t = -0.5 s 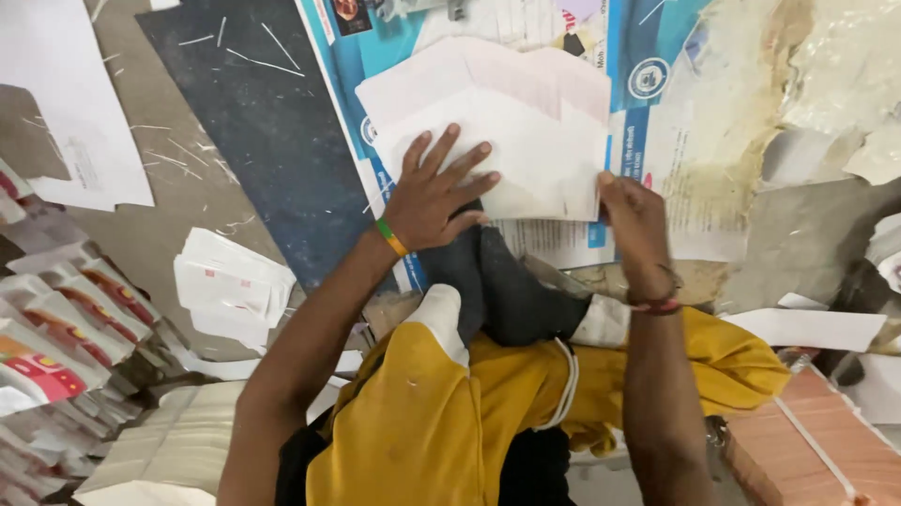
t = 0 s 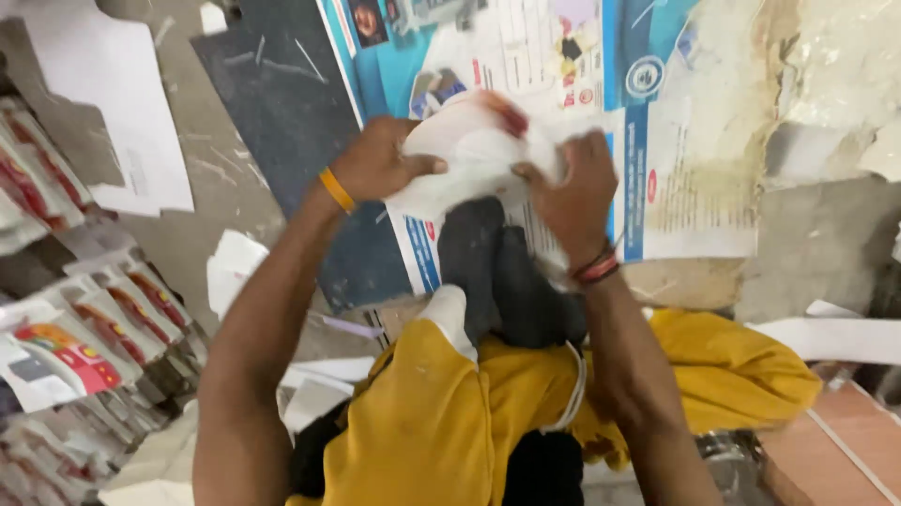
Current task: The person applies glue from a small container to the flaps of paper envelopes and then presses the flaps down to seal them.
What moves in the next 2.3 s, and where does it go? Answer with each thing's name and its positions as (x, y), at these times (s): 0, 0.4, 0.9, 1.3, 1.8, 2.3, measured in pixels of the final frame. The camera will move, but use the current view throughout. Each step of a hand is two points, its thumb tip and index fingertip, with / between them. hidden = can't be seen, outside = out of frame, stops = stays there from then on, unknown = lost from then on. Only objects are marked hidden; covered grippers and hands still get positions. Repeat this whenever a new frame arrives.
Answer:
stack of white paper envelopes with red and orange print: (476, 152) (520, 236) (543, 179) (495, 174) (498, 211) (536, 205)
left hand: (442, 169)/(435, 157) (500, 268)/(525, 263) (493, 268)/(499, 176) (450, 166)/(453, 143) (439, 170)/(459, 149) (515, 210)/(522, 203)
right hand: (512, 181)/(535, 146) (476, 240)/(425, 163) (659, 135)/(592, 130) (588, 158)/(522, 132) (594, 157)/(513, 150) (621, 157)/(572, 163)

